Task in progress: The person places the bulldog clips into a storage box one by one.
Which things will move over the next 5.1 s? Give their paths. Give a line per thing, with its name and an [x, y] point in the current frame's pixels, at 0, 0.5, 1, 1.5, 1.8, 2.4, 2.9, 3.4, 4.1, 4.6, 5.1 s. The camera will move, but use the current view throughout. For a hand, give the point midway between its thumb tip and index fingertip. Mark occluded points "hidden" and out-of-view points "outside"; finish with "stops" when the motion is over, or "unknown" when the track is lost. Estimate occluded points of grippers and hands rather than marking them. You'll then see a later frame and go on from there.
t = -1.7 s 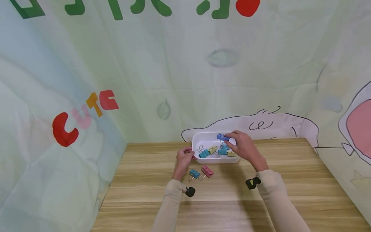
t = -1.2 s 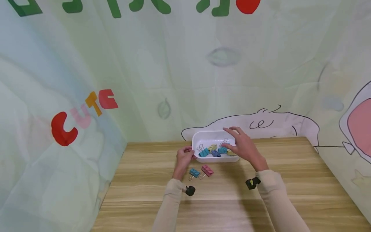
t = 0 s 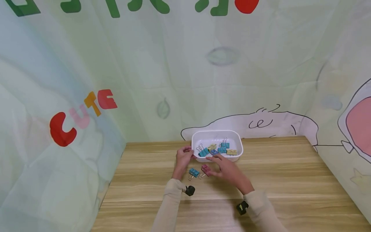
pink bulldog clip: [206, 169] [206, 169] [206, 170] [207, 171] [207, 172] [210, 168] [211, 156] [212, 144] [211, 134] [208, 150] [208, 150]
right hand: [200, 165] [199, 171] [198, 170] [201, 171] [202, 172] [203, 168] [204, 156] [205, 145] [204, 136] [201, 137] [194, 151]

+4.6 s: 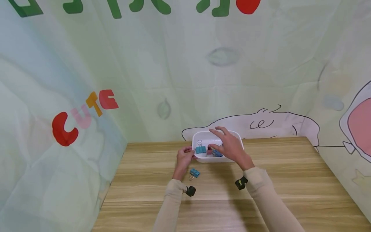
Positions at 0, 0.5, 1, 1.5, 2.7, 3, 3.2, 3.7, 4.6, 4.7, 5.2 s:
teal bulldog clip: [195, 173] [195, 173] [195, 173] [195, 173] [196, 174] [198, 175] [200, 173] [203, 162] [214, 137] [216, 135] [223, 132]
right hand: [202, 138] [195, 151] [189, 166] [188, 173] [190, 174] [192, 175] [194, 173] [197, 162] [207, 138] [209, 136] [216, 132]

